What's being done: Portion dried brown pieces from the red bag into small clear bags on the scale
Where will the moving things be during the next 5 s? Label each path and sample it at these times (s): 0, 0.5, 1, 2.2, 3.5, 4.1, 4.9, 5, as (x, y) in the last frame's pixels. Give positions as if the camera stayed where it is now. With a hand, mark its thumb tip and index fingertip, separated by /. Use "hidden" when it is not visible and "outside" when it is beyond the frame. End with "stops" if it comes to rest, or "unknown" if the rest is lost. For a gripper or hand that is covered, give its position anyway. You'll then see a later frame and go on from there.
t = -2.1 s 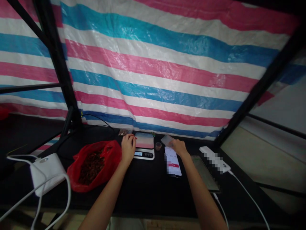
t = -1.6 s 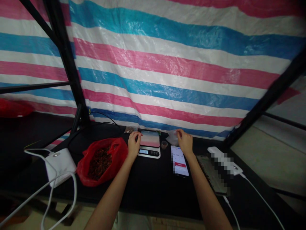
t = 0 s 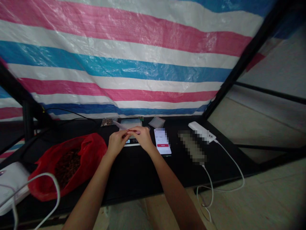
small clear zip bag: (122, 127) (126, 127) (127, 127) (131, 131) (124, 131) stops
small clear plastic cup: hidden hidden hidden hidden (133, 126) (67, 163) (68, 167) (70, 166)
left hand: (130, 134)/(129, 134) (130, 133)/(132, 133) (124, 131)/(123, 135) (135, 135)/(132, 123) (33, 187)/(20, 177) (33, 179)/(47, 171) (42, 173)/(51, 163) (36, 175)/(46, 164)
right hand: (128, 132)/(126, 131) (131, 129)/(130, 130) (136, 128)/(135, 130) (135, 126)/(135, 127) (130, 126)/(134, 120) (80, 163)/(73, 157) (85, 163)/(73, 160) (84, 165)/(73, 161)

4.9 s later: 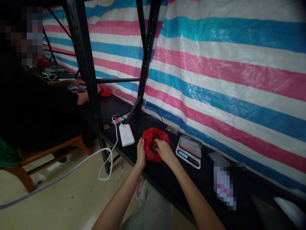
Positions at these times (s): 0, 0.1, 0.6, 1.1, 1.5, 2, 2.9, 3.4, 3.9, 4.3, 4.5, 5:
small clear zip bag: (191, 146) (191, 146) (191, 146) (195, 147) (196, 148) (194, 144) (195, 144) (198, 147) (192, 146) stops
small clear plastic cup: (154, 145) (155, 145) (165, 144) (208, 145) (207, 144) (205, 144) (207, 144) (213, 144) (172, 139) (161, 140) (157, 140) (154, 143)
left hand: (144, 139)/(145, 136) (143, 139)/(144, 136) (142, 143)/(134, 137) (197, 154)/(197, 139) (198, 153)/(198, 141) (200, 150)/(199, 140) (202, 152)/(202, 142) (206, 151)/(205, 138) (143, 151)/(136, 143) (146, 144)/(146, 142) (145, 143)/(147, 141) (142, 142)/(144, 140)
right hand: (158, 149)/(153, 143) (156, 150)/(153, 143) (165, 149)/(165, 142) (207, 148)/(209, 143) (207, 148)/(210, 145) (205, 148)/(207, 144) (209, 147)/(211, 142) (214, 148)/(217, 147) (173, 143)/(172, 136) (160, 138)/(155, 136) (158, 139)/(155, 139) (156, 145)/(150, 141)

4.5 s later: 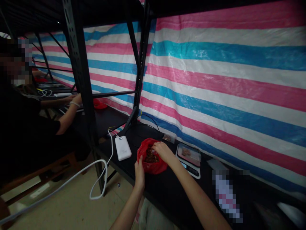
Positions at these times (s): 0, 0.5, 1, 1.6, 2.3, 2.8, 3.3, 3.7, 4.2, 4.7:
small clear plastic cup: (154, 151) (151, 155) (149, 153) (202, 153) (208, 153) (205, 154) (210, 153) (207, 154) (195, 157) (193, 152)
left hand: (142, 155)/(144, 153) (139, 155)/(142, 152) (139, 155)/(141, 151) (189, 162)/(192, 155) (200, 158)/(199, 149) (202, 160)/(201, 154) (200, 155)/(199, 148) (190, 154)/(191, 150) (158, 153)/(154, 149) (180, 184)/(187, 181)
right hand: (155, 150)/(152, 150) (154, 157)/(148, 152) (151, 158)/(149, 150) (203, 155)/(206, 149) (212, 156)/(212, 153) (209, 157)/(206, 149) (214, 158)/(214, 153) (209, 157)/(211, 156) (193, 158)/(194, 156) (196, 157)/(197, 151)

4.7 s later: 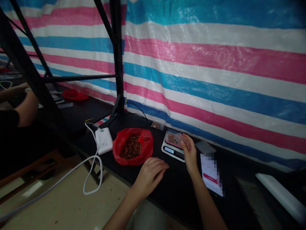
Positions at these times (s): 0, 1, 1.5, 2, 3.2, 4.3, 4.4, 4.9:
small clear zip bag: (173, 139) (173, 139) (173, 139) (173, 139) (182, 139) (180, 136) stops
small clear plastic cup: (179, 137) (141, 140) (138, 140) (135, 144) (194, 134) (189, 135) stops
left hand: (163, 172)/(170, 169) (122, 140)/(119, 133) (121, 138)/(123, 133) (120, 138)/(122, 134) (183, 146)/(182, 133) (185, 141)/(183, 134) stops
right hand: (182, 142)/(183, 135) (144, 141)/(140, 138) (141, 142)/(135, 137) (137, 145)/(132, 139) (196, 136)/(198, 133) (194, 135)/(192, 131) (194, 135)/(192, 131) (197, 136)/(195, 132)

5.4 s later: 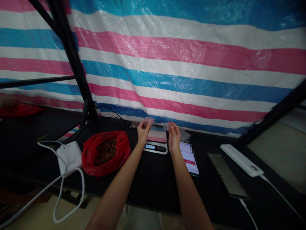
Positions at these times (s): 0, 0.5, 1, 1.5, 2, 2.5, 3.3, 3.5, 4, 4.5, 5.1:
small clear zip bag: (149, 123) (159, 133) (153, 135) (153, 135) (153, 135) (153, 135) (153, 135) (153, 135) (153, 135) (161, 132) (159, 129)
small clear plastic cup: (167, 127) (168, 126) (169, 124) (154, 127) (132, 138) (108, 150) (105, 154) (106, 150) (158, 127) (172, 125) (166, 126)
left hand: (151, 122)/(150, 121) (160, 129)/(156, 120) (138, 129)/(142, 127) (89, 169)/(80, 163) (97, 161)/(97, 155) (94, 161)/(97, 154) (94, 157)/(97, 149) (88, 161)/(88, 153) (145, 143)/(148, 134) (164, 136)/(163, 127) (164, 134)/(163, 126)
right hand: (173, 126)/(172, 123) (173, 126)/(173, 124) (172, 127)/(172, 127) (156, 129)/(157, 122) (109, 148)/(103, 147) (114, 152)/(107, 154) (106, 159)/(103, 154) (107, 155)/(109, 143) (159, 129)/(159, 122) (175, 127)/(175, 123) (170, 127)/(171, 123)

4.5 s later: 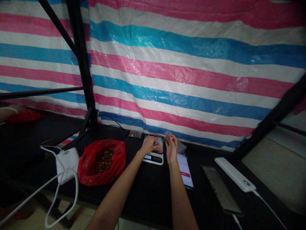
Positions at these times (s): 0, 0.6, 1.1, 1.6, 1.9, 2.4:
small clear zip bag: (157, 142) (156, 140) (156, 140) (157, 143) (156, 144) (152, 147)
small clear plastic cup: (168, 136) (162, 137) (163, 136) (165, 137) (164, 135) (139, 142)
left hand: (161, 147)/(160, 138) (160, 144)/(160, 136) (160, 145)/(159, 137) (157, 145)/(157, 136) (157, 143)/(157, 134) (79, 217)/(86, 210)
right hand: (171, 138)/(171, 134) (166, 137)/(167, 134) (167, 138)/(167, 132) (169, 138)/(169, 133) (168, 138)/(169, 134) (140, 144)/(141, 136)

